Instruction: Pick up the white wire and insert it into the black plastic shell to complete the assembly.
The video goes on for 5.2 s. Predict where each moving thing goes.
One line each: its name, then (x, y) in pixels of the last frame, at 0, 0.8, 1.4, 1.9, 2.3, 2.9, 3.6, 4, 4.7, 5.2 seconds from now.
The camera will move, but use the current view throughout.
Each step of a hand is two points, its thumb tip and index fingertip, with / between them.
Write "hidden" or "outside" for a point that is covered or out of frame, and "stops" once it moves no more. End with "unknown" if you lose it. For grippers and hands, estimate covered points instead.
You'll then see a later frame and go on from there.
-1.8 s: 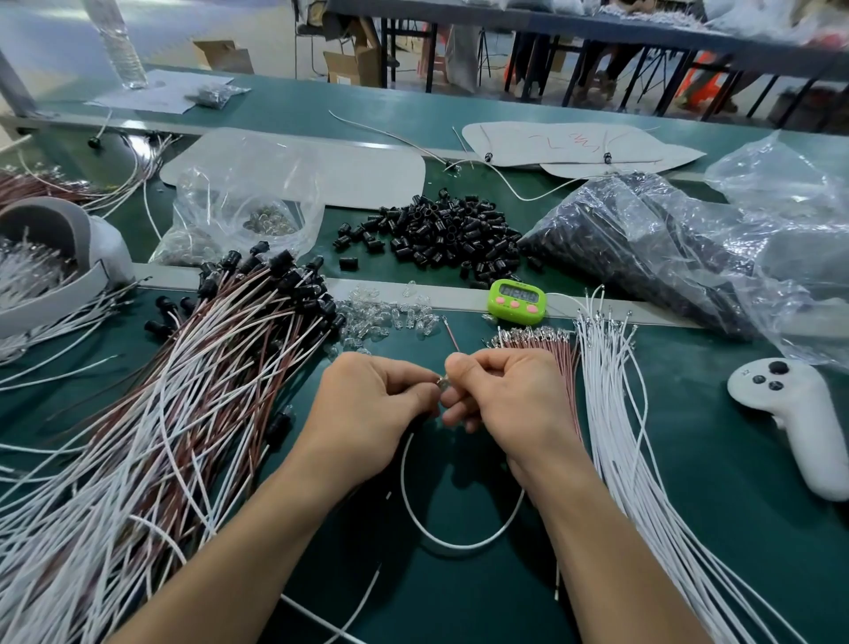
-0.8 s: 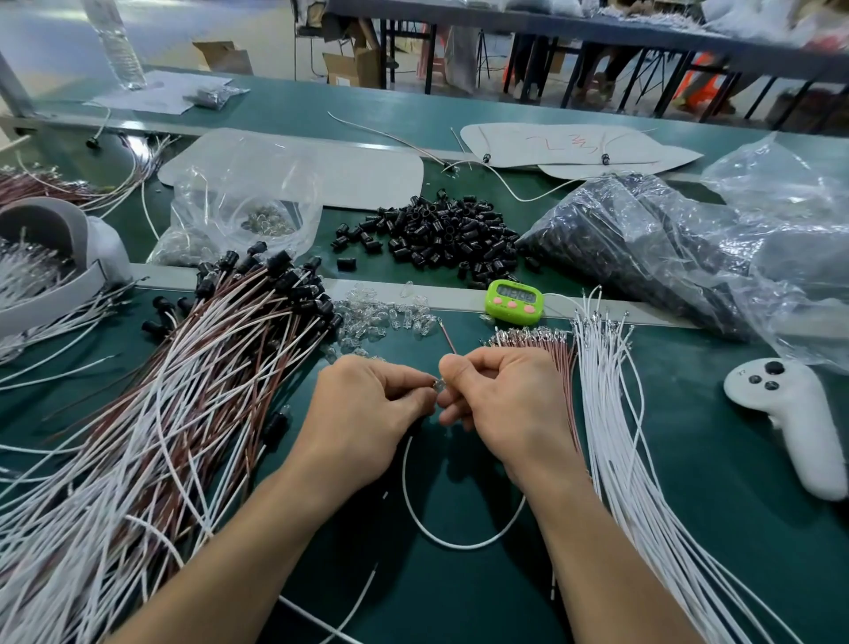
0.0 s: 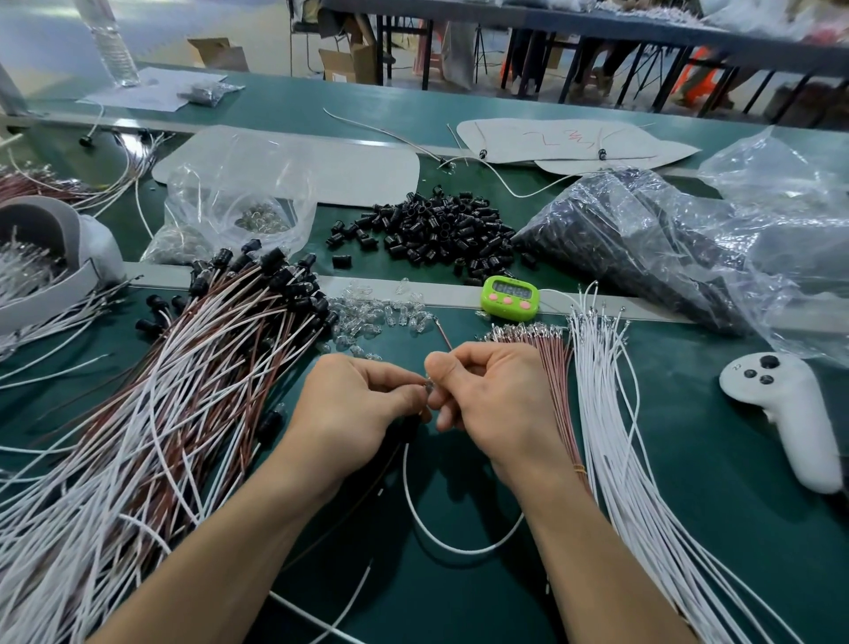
white wire: (446, 547) (436, 525) (426, 516) (438, 507) (441, 512) (440, 511) (442, 515) (446, 518) (445, 549) (439, 563)
black plastic shell: hidden (397, 406) (388, 398) (403, 386) (412, 389) (416, 392) (411, 394) (414, 397) (404, 427) (400, 440)
small clear bulb: (428, 388) (413, 350) (411, 343) (404, 342) (409, 337) (415, 344) (408, 347) (410, 354) (421, 381) (424, 400)
left hand: (423, 396)/(435, 389) (412, 372)/(418, 360) (408, 354)/(410, 341) (407, 347)/(400, 331) (410, 361)/(414, 347) (416, 353)/(415, 335) (407, 366)/(410, 355) (407, 373)/(411, 361) (409, 407)/(420, 395) (415, 418)/(425, 406)
right hand: (428, 355)/(431, 387) (416, 381)/(414, 384) (395, 392)/(396, 373) (401, 381)/(397, 374) (404, 372)/(402, 364) (405, 374)/(411, 369) (400, 379)/(406, 371) (405, 385)/(408, 378) (421, 400)/(420, 399) (426, 414)/(413, 400)

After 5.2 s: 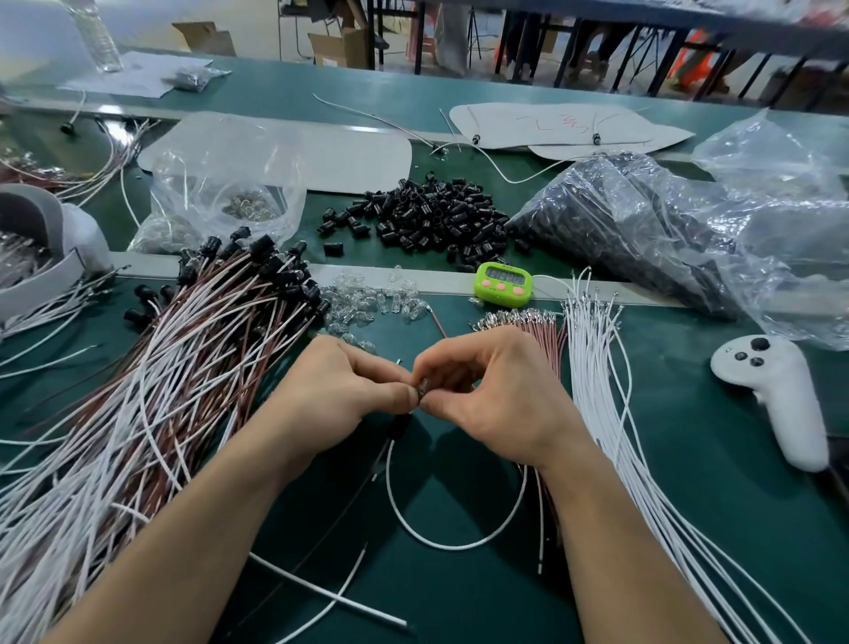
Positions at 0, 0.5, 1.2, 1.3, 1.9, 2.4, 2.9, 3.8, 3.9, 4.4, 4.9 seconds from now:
white wire: (438, 546) (423, 556) (400, 546) (397, 536) (400, 540) (400, 534) (400, 533) (396, 553) (396, 554) (380, 565) (386, 563)
black plastic shell: (397, 426) (396, 419) hidden hidden hidden hidden hidden (384, 402) (383, 402) (379, 401) hidden
small clear bulb: (421, 386) (428, 385) (437, 366) (438, 359) (436, 354) (434, 353) (432, 352) (434, 357) stops
left hand: (411, 405)/(422, 393) (419, 399)/(424, 391) (420, 382)/(429, 369) (420, 385)/(432, 356) (427, 362)/(433, 339) (424, 359)/(430, 334) (423, 361)/(429, 345) (423, 390)/(431, 350) (419, 392)/(431, 347) (420, 395)/(437, 352) (421, 382)/(428, 344)
right hand: (423, 400)/(410, 387) (424, 401)/(416, 390) (429, 380)/(430, 368) (430, 372)/(432, 362) (427, 367)/(427, 350) (427, 370)/(422, 343) (424, 363)/(416, 341) (436, 368)/(422, 355) (432, 369)/(421, 357) stops

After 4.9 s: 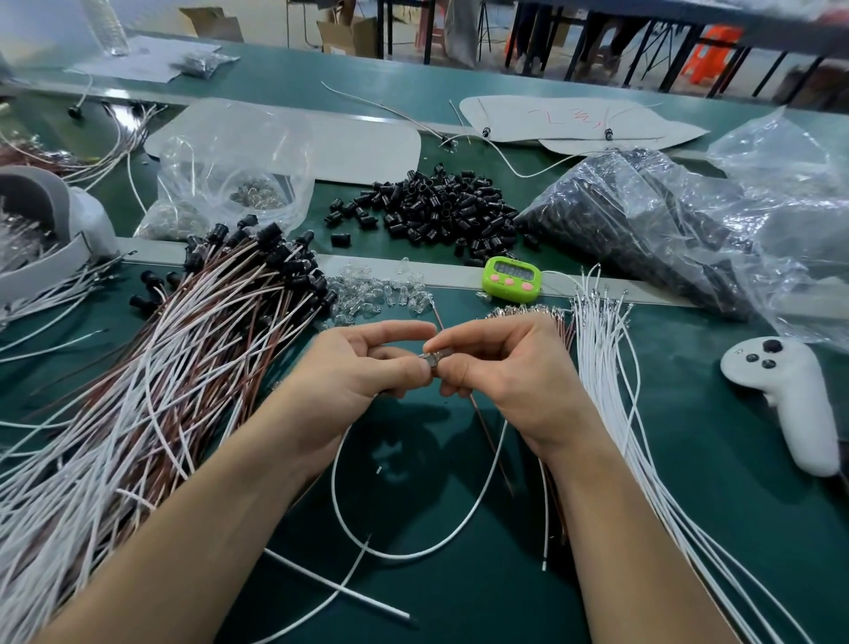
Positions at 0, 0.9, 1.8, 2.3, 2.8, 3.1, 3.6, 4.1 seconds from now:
white wire: (389, 556) (382, 557) (394, 565) (391, 562) (395, 571) (398, 569) (384, 527) (391, 532)
left hand: (427, 376)/(435, 338) (425, 388)/(444, 347) (433, 380)/(448, 354) (434, 380)/(441, 350) (427, 388)/(431, 345) (425, 374)/(438, 351) (424, 370)/(420, 357) (436, 360)/(440, 336)
right hand: (437, 366)/(424, 349) (431, 376)/(420, 358) (429, 376)/(424, 359) (436, 370)/(428, 358) (425, 379)/(420, 362) (433, 373)/(425, 357) (444, 354)/(439, 338) (440, 360)/(432, 338)

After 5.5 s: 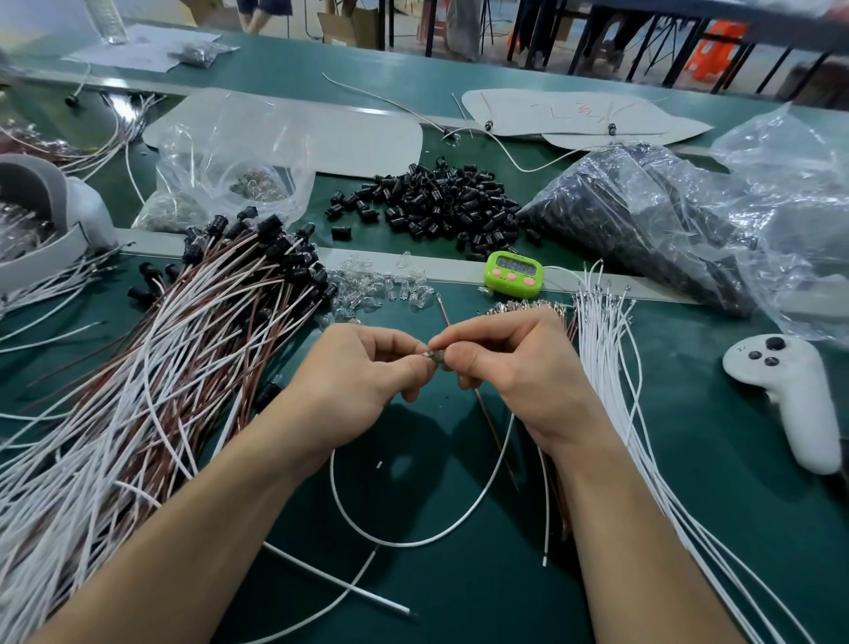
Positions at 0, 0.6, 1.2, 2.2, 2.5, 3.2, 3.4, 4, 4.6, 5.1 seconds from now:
small clear bulb: (439, 355) (441, 351) (437, 348) (438, 343) (438, 345) (438, 353) (442, 343) (438, 335) stops
left hand: (431, 361)/(433, 369) (427, 353)/(432, 368) (423, 348)/(435, 348) (424, 341)/(434, 320) (429, 347)/(436, 315) (427, 358)/(440, 355) (428, 348)/(438, 336) (424, 337)/(441, 328) (433, 339)/(435, 333) (424, 343)/(433, 331)
right hand: (444, 357)/(429, 348) (452, 351)/(437, 349) (445, 343)/(435, 347) (435, 353)/(424, 335) (440, 354)/(425, 337) (440, 359)/(427, 343) (440, 352)/(433, 332) (428, 339)/(424, 325) (442, 334)/(438, 322) (436, 338)/(432, 326)

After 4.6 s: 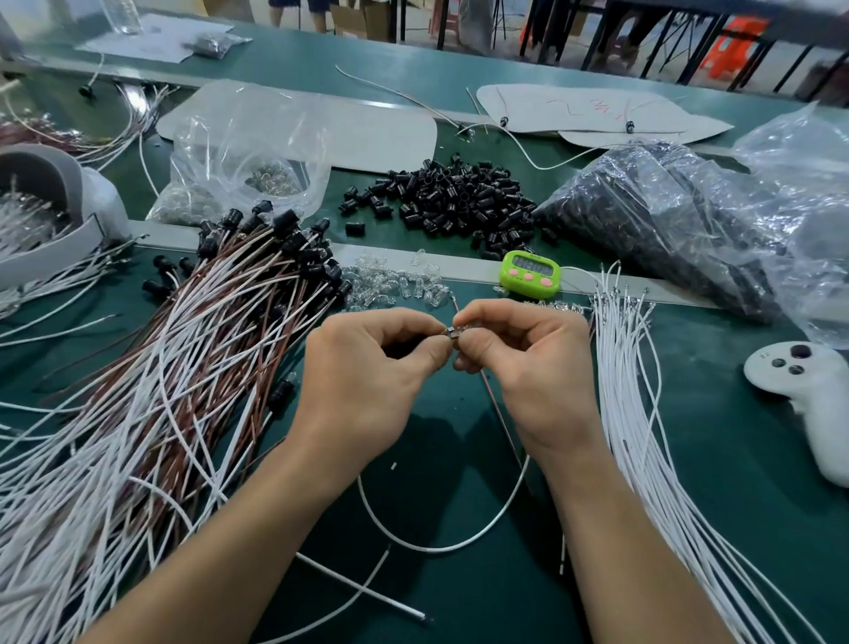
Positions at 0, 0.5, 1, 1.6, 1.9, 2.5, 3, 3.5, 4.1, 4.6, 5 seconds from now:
white wire: (417, 548) (407, 539) (405, 534) (410, 548) (396, 528) (402, 535) (409, 546) (390, 549) (396, 550) (404, 563) (412, 569)
black plastic shell: (399, 348) (395, 344) (432, 340) (440, 335) (437, 341) (445, 344) (456, 342) (448, 359) (451, 340) (459, 347) (454, 330)
small clear bulb: (460, 331) (459, 332) (469, 326) (462, 328) (453, 334) (461, 338) (470, 336) (459, 359) (461, 337) (476, 337) (472, 319)
left hand: (450, 338)/(452, 333) (441, 342)/(450, 330) (417, 360)/(418, 346) (424, 352)/(435, 345) (426, 340)/(433, 348) (435, 338)/(444, 366) (464, 354)/(443, 370) (435, 352)/(434, 371) (442, 329)/(425, 374) (452, 351)/(455, 381) (442, 333)/(466, 360)
right hand: (459, 334)/(456, 321) (452, 338)/(450, 325) (465, 330)/(461, 320) (457, 331)/(451, 320) (443, 340)/(438, 319) (467, 336)/(444, 331) (466, 335)/(448, 334) (459, 362)/(441, 349) (429, 353)/(434, 338) (459, 356)/(448, 341) (475, 305)/(428, 327)

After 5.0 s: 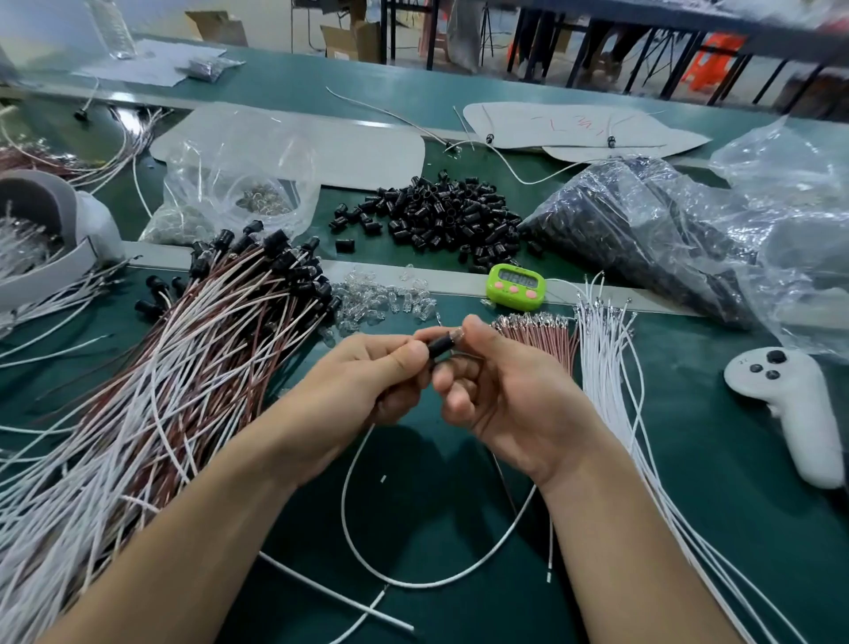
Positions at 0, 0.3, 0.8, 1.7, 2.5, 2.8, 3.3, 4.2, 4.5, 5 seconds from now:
white wire: (401, 583) (391, 574) (390, 586) (379, 578) (349, 578) (344, 580) (350, 581) (345, 585) (345, 593) (346, 598)
black plastic shell: (439, 345) (437, 348) (436, 352) (431, 347) (425, 352) (427, 362) (427, 357) (441, 343) (440, 351) (433, 357)
small clear bulb: (456, 335) (451, 339) (451, 343) (444, 342) (439, 346) (442, 356) (446, 347) (456, 334) (454, 346) (446, 353)
left hand: (428, 349)/(451, 374) (425, 362)/(440, 337) (415, 363)/(447, 329) (416, 340)/(437, 364) (422, 359)/(408, 370) (424, 372)/(396, 389) (440, 366)/(424, 387) (435, 357)/(436, 346) (426, 362)/(440, 334) (420, 365)/(434, 338)
right hand: (459, 321)/(415, 343) (451, 321)/(431, 349) (450, 332)/(436, 350) (446, 350)/(435, 343) (439, 354)/(438, 345) (442, 362)/(435, 364) (423, 368)/(418, 361) (457, 320)/(430, 343) (454, 339)/(439, 352) (435, 345)/(425, 362)

